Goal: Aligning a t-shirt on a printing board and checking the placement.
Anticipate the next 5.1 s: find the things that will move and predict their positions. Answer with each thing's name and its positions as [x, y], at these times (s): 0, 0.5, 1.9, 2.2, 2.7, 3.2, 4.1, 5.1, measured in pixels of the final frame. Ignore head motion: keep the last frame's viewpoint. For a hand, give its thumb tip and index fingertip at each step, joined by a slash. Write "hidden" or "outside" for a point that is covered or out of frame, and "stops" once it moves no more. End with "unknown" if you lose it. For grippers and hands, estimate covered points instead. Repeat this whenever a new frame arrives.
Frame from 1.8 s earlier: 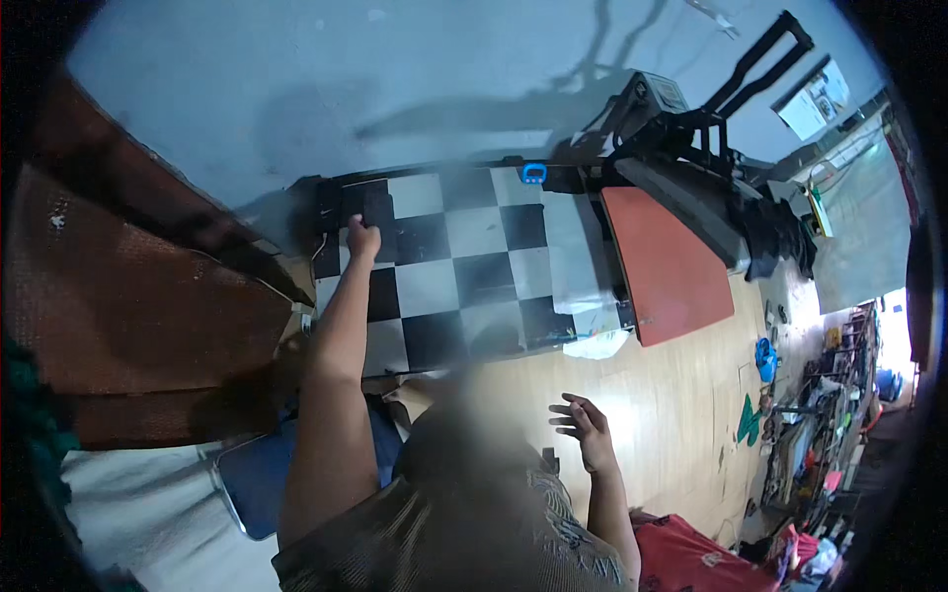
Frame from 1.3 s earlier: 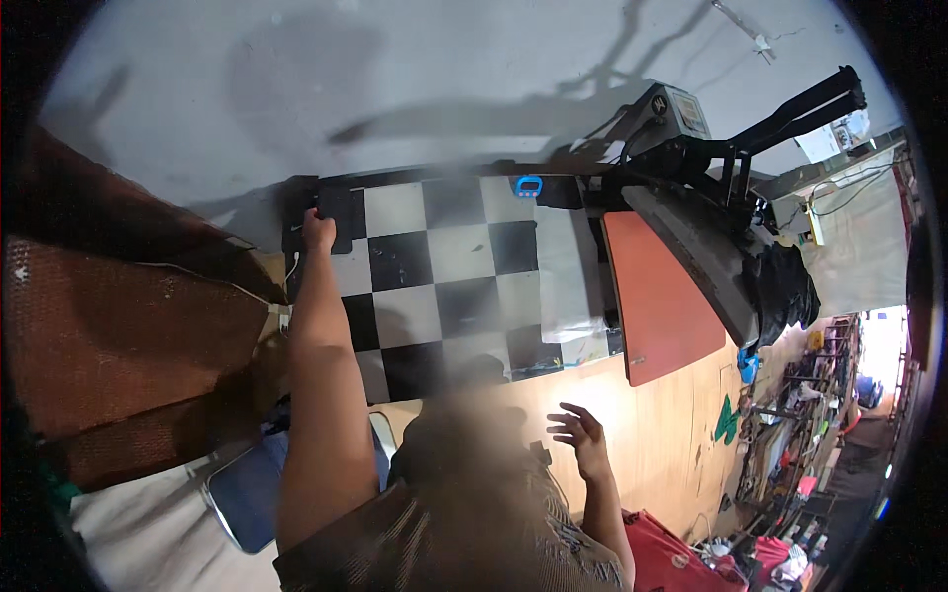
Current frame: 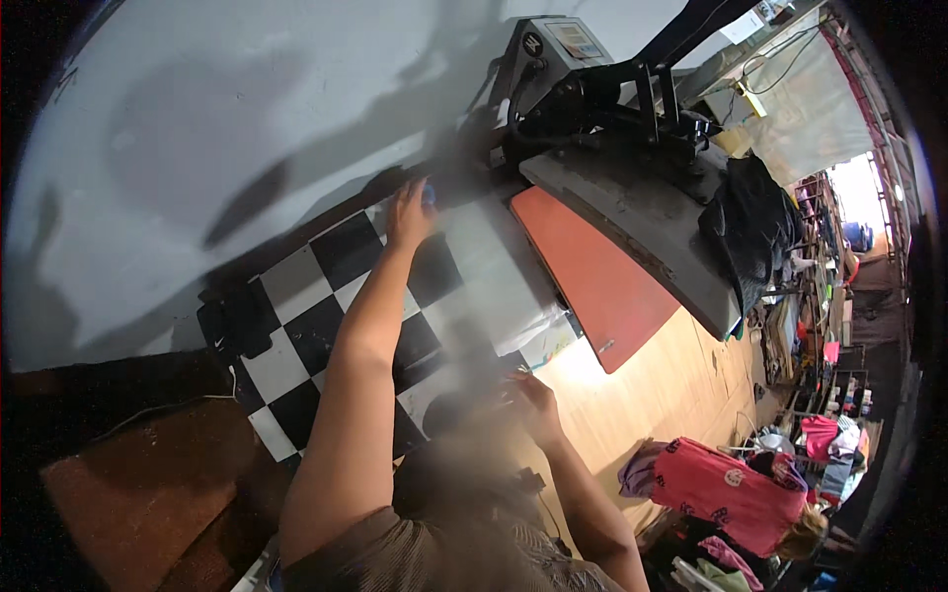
navy fabric bag with white logo: [354, 520] [354, 520] [354, 520] [354, 520] [354, 520] [354, 520] [366, 519] [376, 534]
left hand: [429, 201]/[424, 176] [428, 202]/[423, 166] [608, 405]/[603, 373] [575, 463]/[541, 434] [588, 529]/[574, 524] [427, 564]/[420, 561] [404, 546]/[400, 545] [405, 559]/[396, 563]
right hand: [509, 392]/[504, 374] [513, 400]/[509, 385] [654, 420]/[600, 408] [562, 480]/[546, 452] [571, 516]/[518, 559] outside/[473, 588] [422, 555]/[421, 546] [380, 525]/[369, 529]

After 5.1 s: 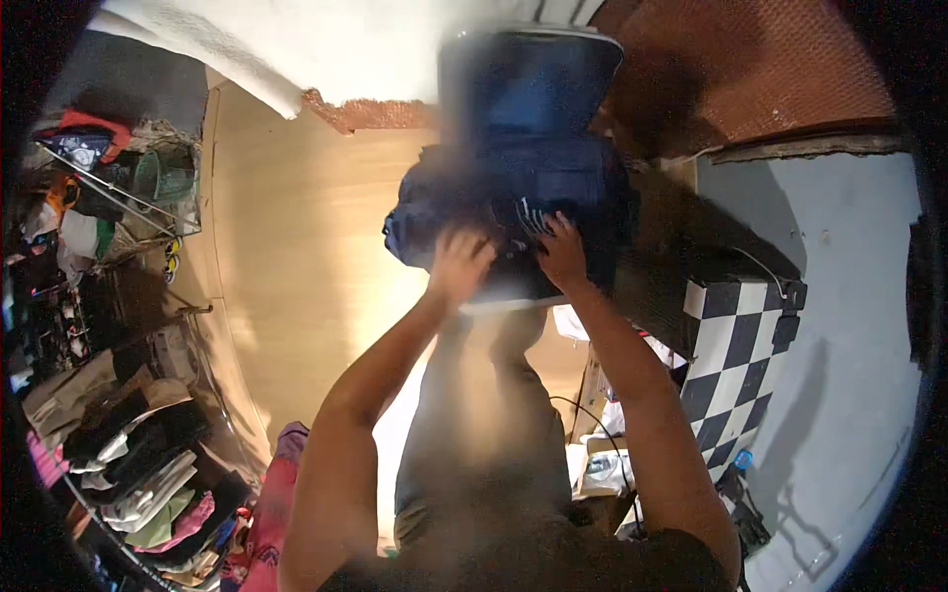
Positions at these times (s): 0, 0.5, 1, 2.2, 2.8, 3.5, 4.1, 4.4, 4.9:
navy fabric bag with white logo: [511, 222] [517, 213] [592, 216] [612, 342] [632, 353] [629, 350] [612, 356] [590, 338] [610, 369]
small black device with cable: hidden hidden hidden hidden hidden [588, 439] [605, 489] [562, 565] [542, 568]
left hand: [486, 262]/[491, 247] [416, 332]/[410, 335] [423, 247]/[432, 250] [616, 331]/[637, 304] [641, 347]/[647, 325] [637, 354]/[645, 344] [643, 367]/[656, 356] [633, 340]/[638, 317] [657, 380]/[668, 351]
right hand: [535, 250]/[535, 229] [550, 227]/[555, 218] [718, 264]/[683, 238] [597, 427]/[590, 424] [587, 402]/[592, 386] [583, 421]/[575, 415] [616, 488]/[610, 469] [578, 565]/[558, 555] [549, 567]/[533, 566]

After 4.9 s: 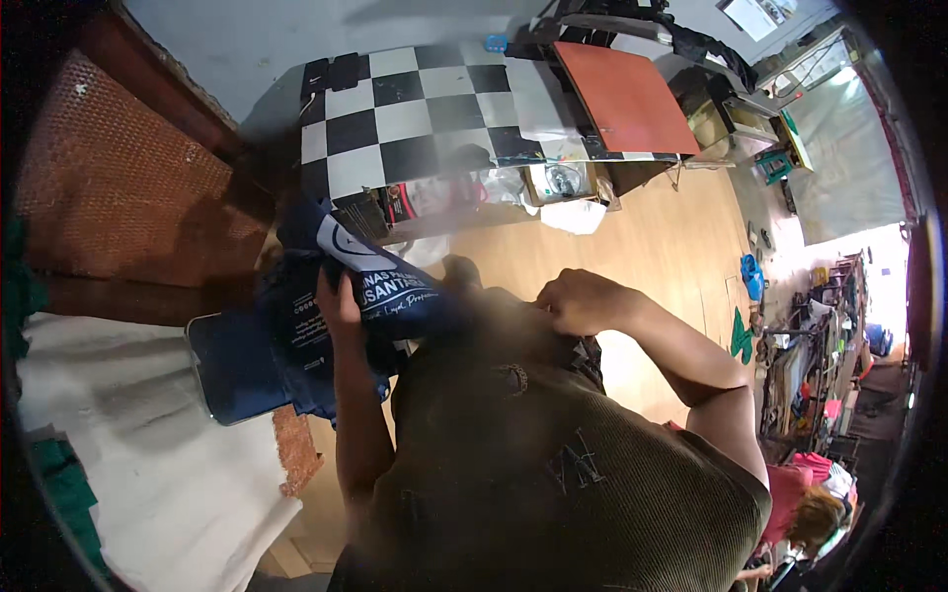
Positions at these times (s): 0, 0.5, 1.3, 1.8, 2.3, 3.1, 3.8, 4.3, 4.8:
navy fabric bag with white logo: [378, 278] [378, 284] [438, 233] [529, 219] [646, 232] [670, 237] [699, 181] [701, 174] [726, 182]
left hand: [341, 269]/[330, 258] [346, 276]/[340, 261] [436, 271]/[428, 238] [512, 245]/[511, 220] [617, 230]/[607, 192] [605, 176]/[610, 163] [658, 132]/[661, 129] [664, 126]/[667, 119] [695, 141]/[687, 148]
right hand: [528, 316]/[554, 317] [560, 344]/[547, 330] [528, 243]/[517, 236] [628, 259]/[614, 243] [687, 255]/[686, 224] [730, 253]/[721, 239] [746, 231]/[734, 228] [747, 220]/[738, 212] [765, 221]/[762, 235]

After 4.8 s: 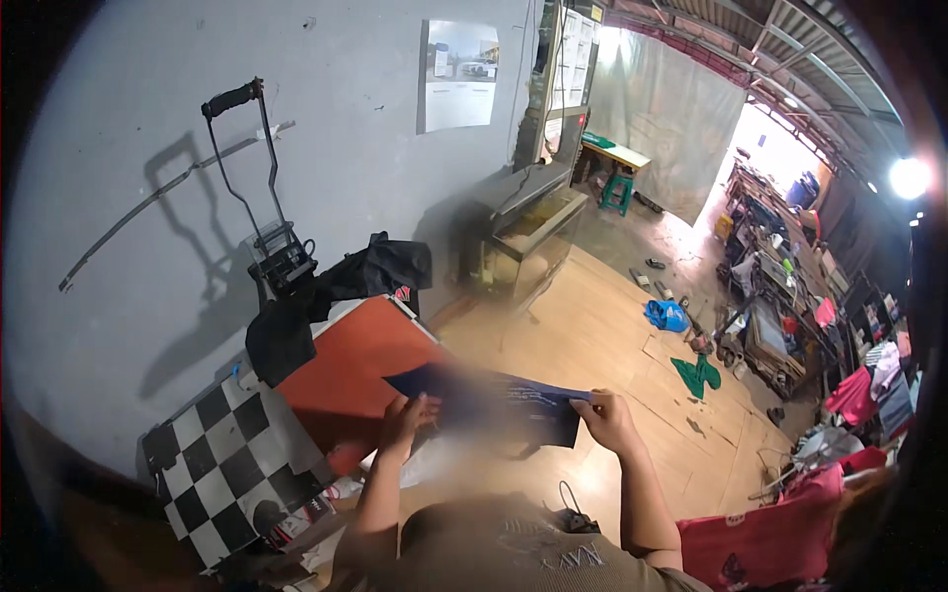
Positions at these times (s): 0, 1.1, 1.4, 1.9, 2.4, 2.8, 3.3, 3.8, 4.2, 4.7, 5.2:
navy fabric bag with white logo: [489, 406] [566, 382] [542, 396] [504, 379] [467, 444] [464, 400] [473, 368] [467, 370] [458, 373] [447, 401] [390, 405]
left hand: [423, 392]/[427, 398] [502, 410]/[489, 387] [550, 411]/[545, 393] [496, 397]/[508, 377] [443, 430]/[455, 418] [409, 415]/[405, 419] [412, 387]/[406, 377] [410, 386]/[411, 386] [386, 403]/[382, 399] [384, 439]/[391, 449] [317, 413]/[314, 419]
right hand: [574, 401]/[582, 415] [594, 386]/[591, 384] [556, 425]/[548, 414] [529, 409]/[521, 398] [499, 422]/[482, 398] [539, 362]/[537, 341] [534, 352]/[520, 338] [531, 329]/[514, 326] [515, 347]/[500, 338] [479, 346]/[481, 351] [432, 360]/[427, 353]

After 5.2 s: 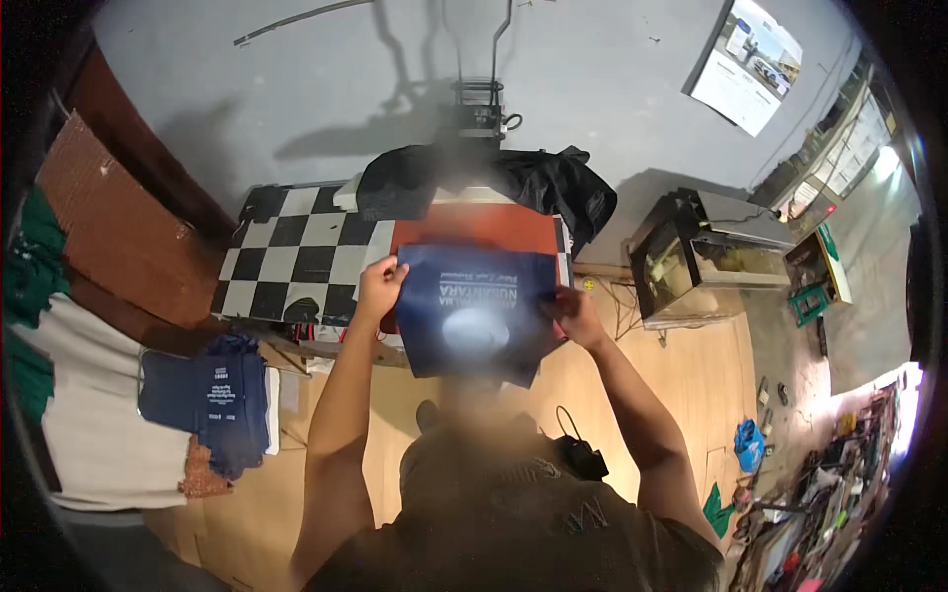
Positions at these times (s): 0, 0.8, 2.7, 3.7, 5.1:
left hand: [408, 268]/[402, 270] [413, 273]/[409, 268] [460, 301]/[444, 264] [417, 300]/[414, 280] [462, 287]/[462, 259]
right hand: [547, 304]/[548, 294] [532, 296]/[542, 281] [506, 299]/[533, 262] [503, 302]/[525, 268] unknown

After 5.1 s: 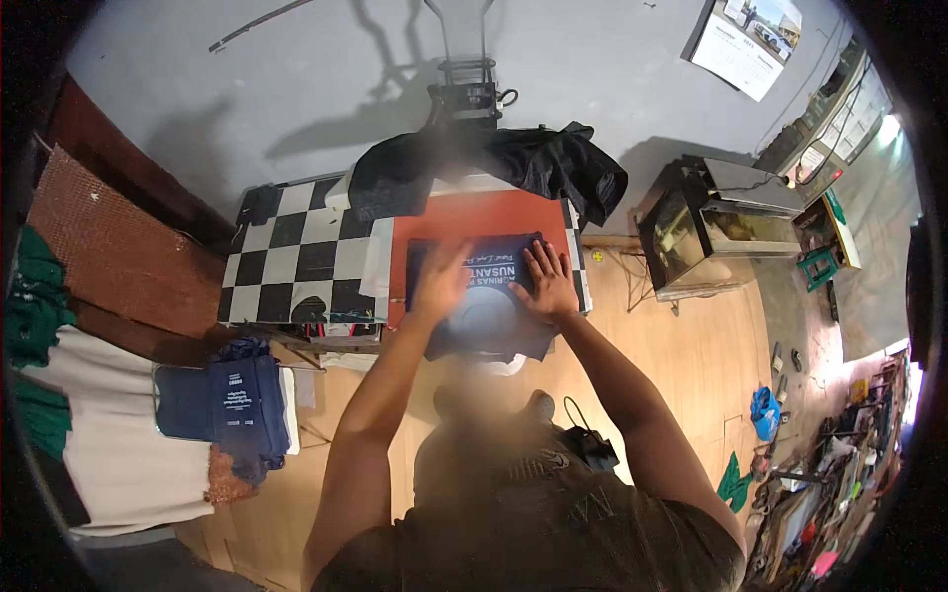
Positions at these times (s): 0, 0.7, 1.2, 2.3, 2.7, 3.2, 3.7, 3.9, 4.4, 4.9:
left hand: [469, 274]/[466, 245] [440, 277]/[427, 248] [431, 267]/[404, 240] [419, 313]/[398, 291] [403, 318]/[390, 301] [409, 319]/[391, 301] [393, 316]/[390, 319] stops

